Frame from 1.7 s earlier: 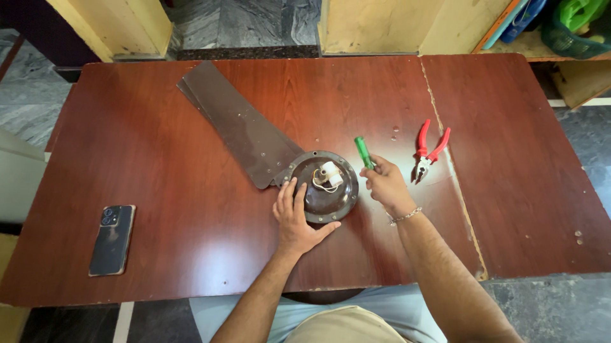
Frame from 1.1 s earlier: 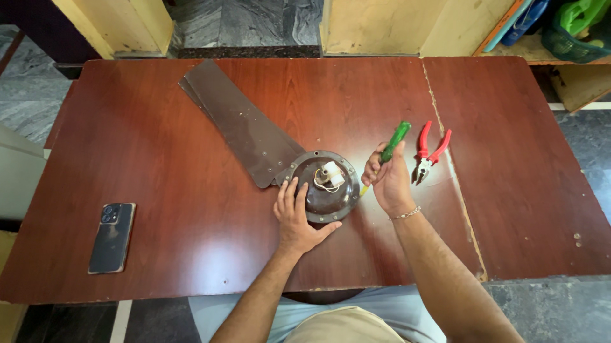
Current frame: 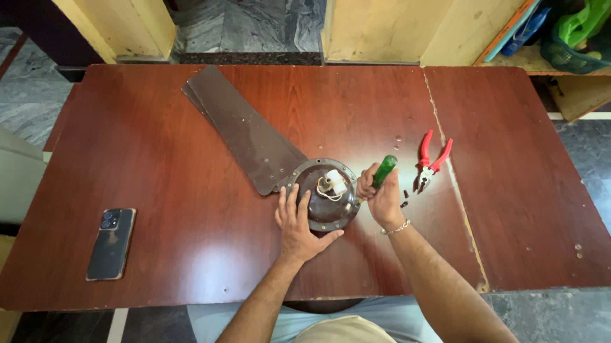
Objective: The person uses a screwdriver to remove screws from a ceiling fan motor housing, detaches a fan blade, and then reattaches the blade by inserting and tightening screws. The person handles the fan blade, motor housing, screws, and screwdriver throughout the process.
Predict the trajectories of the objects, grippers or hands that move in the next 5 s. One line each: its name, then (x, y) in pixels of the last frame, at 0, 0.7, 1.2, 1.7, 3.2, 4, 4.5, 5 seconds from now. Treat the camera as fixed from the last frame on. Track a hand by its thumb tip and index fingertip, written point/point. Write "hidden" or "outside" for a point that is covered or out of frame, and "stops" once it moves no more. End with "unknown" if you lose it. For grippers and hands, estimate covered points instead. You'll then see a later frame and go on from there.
right hand: (401, 168)/(372, 182) (395, 184)/(367, 185) (381, 159)/(382, 159) (395, 162)/(387, 168) (402, 167)/(395, 160) (405, 163)/(394, 158) (399, 167)/(387, 162) (407, 169)/(382, 164)

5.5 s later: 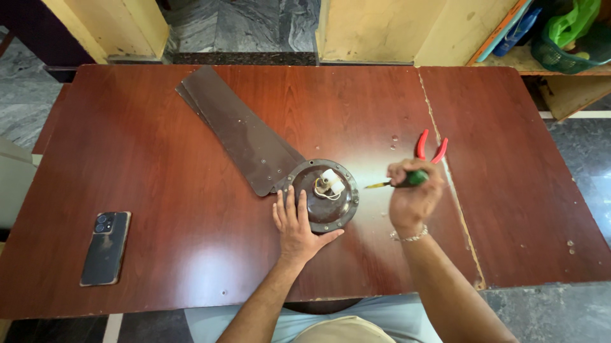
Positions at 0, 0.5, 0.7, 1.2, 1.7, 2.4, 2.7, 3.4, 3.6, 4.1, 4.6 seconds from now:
green-handled screwdriver: (395, 182) (378, 203) (380, 201) stops
small dark screw: hidden hidden hidden (352, 198) hidden hidden hidden hidden (393, 182) stops
left hand: (341, 232)/(301, 192) (340, 232)/(301, 190) (340, 232)/(301, 190) (340, 231)/(302, 190) (340, 231)/(302, 190) (320, 230)/(290, 191) (333, 230)/(289, 188) (335, 232)/(292, 188) (335, 230)/(291, 187) (336, 228)/(292, 186) (331, 228)/(292, 188)
right hand: (430, 181)/(408, 166) (369, 180)/(377, 161) (368, 183)/(373, 166) (355, 201)/(358, 198) (380, 185)/(382, 181) (380, 186)/(385, 183) (376, 192)/(383, 185) (367, 193)/(370, 180) (392, 265)/(381, 241) (388, 246)/(384, 224) (361, 206)/(369, 188)

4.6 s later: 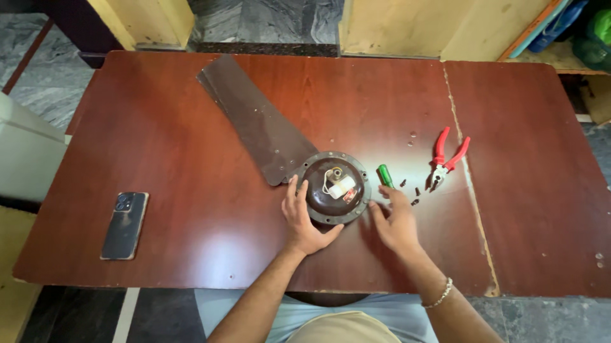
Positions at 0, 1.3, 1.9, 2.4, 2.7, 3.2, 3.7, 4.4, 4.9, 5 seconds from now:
green-handled screwdriver: (391, 193) (395, 197) (399, 183) (387, 187) (384, 183) (379, 189) stops
left hand: (340, 224)/(303, 182) (336, 227)/(302, 186) (336, 227)/(302, 186) (336, 226)/(302, 185) (337, 226)/(303, 186) (341, 227)/(303, 182) (352, 226)/(313, 170) stops
right hand: (372, 204)/(382, 186) (392, 194)/(394, 184) (408, 177)/(400, 178) (402, 182)/(383, 182) (386, 181)/(390, 160) (391, 170)/(380, 167) (392, 170)/(381, 182) (392, 165)/(382, 181) (394, 171)/(384, 185) (398, 178)/(386, 190)

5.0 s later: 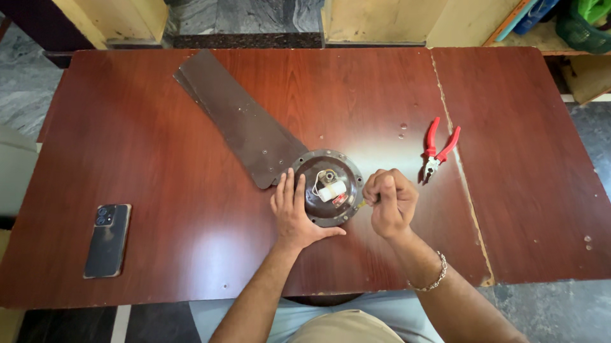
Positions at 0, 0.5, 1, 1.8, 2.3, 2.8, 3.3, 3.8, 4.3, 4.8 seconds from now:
green-handled screwdriver: (370, 199) (368, 194) (368, 191) (370, 190) (371, 187) (377, 187) (374, 190) (377, 191) (374, 187) (370, 189)
left hand: (344, 231)/(300, 177) (338, 215)/(299, 177) (337, 216)/(300, 178) (338, 218)/(300, 177) stops
right hand: (389, 181)/(377, 193) (394, 176)/(383, 192) (393, 169)/(382, 189) (403, 161)/(379, 172) (399, 166)/(377, 165) (407, 169)/(387, 161) (400, 176)/(380, 168) (379, 176)/(381, 166) (387, 174)/(395, 161) (376, 183)/(379, 165)

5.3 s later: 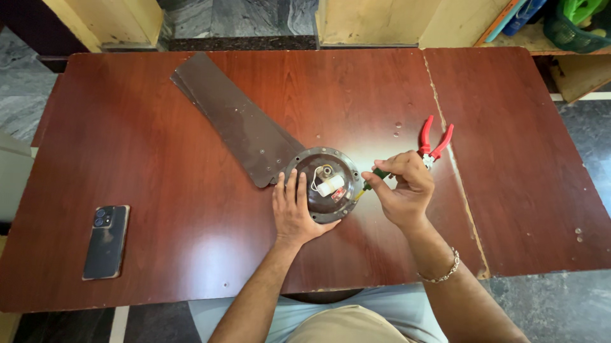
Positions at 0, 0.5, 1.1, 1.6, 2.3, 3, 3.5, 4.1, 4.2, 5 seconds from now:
green-handled screwdriver: (371, 181) (367, 179) (367, 183) (384, 175) (434, 201) (451, 205) stops
red-handled pliers: (430, 150) (430, 150) (430, 150) (430, 150) (430, 150) (430, 150) (441, 153) (455, 169) stops
brown fan blade: (237, 120) (237, 120) (237, 120) (237, 120) (237, 120) (237, 120) (237, 120) (237, 120) (237, 120) (252, 107)
stack of brown fan blades: (230, 123) (230, 123) (230, 123) (230, 123) (230, 123) (230, 123) (230, 123) (230, 123) (230, 123) (246, 112)
left hand: (338, 217)/(302, 174) (338, 218)/(302, 175) (337, 217)/(306, 176) (337, 216)/(305, 176) (339, 222)/(306, 175) (340, 224)/(303, 175) (339, 222)/(303, 175) (314, 203)/(275, 174) (278, 181)/(240, 173) (279, 142)/(249, 143)
right hand: (365, 174)/(373, 160) (370, 180)/(372, 163) (366, 185)/(370, 165) (384, 170)/(407, 149) (448, 187)/(465, 181) (390, 186)/(401, 170) (442, 178)/(435, 171) (356, 185)/(365, 167) (350, 186)/(362, 167) (347, 192)/(363, 168)

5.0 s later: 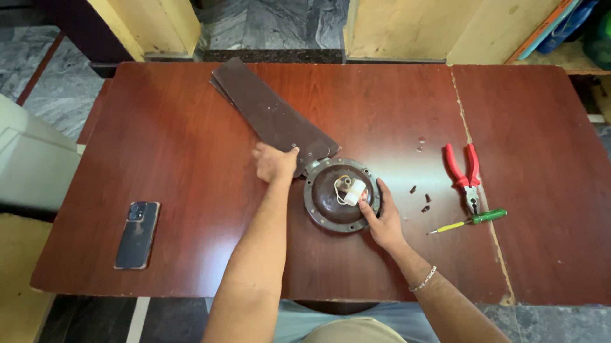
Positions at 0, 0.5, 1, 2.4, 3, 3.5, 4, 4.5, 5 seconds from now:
round fan motor housing: (342, 194) (341, 196) (333, 193) (325, 199) (326, 195) (324, 194) (323, 193) (352, 209) (352, 209)
brown fan blade: (272, 116) (258, 117) (204, 151) (432, 165) (448, 185) (438, 198) (420, 182) (324, 159) (212, 162)
stack of brown fan blades: (266, 120) (253, 120) (212, 151) (210, 168) stops
left hand: (297, 151)/(268, 150) (325, 157)/(310, 144) (251, 210)/(223, 174) (332, 250)/(368, 223) (327, 232)/(298, 203) (331, 233)/(291, 188) (331, 232)/(290, 191) (293, 217)/(281, 198) (208, 213)/(191, 199)
right hand: (361, 203)/(379, 180) (360, 206)/(380, 182) (342, 211)/(375, 193) (406, 221)/(389, 193) (426, 215)/(426, 204) (425, 216)/(425, 206) (412, 195)/(413, 187) (340, 169)/(342, 156) (428, 205)/(441, 194)

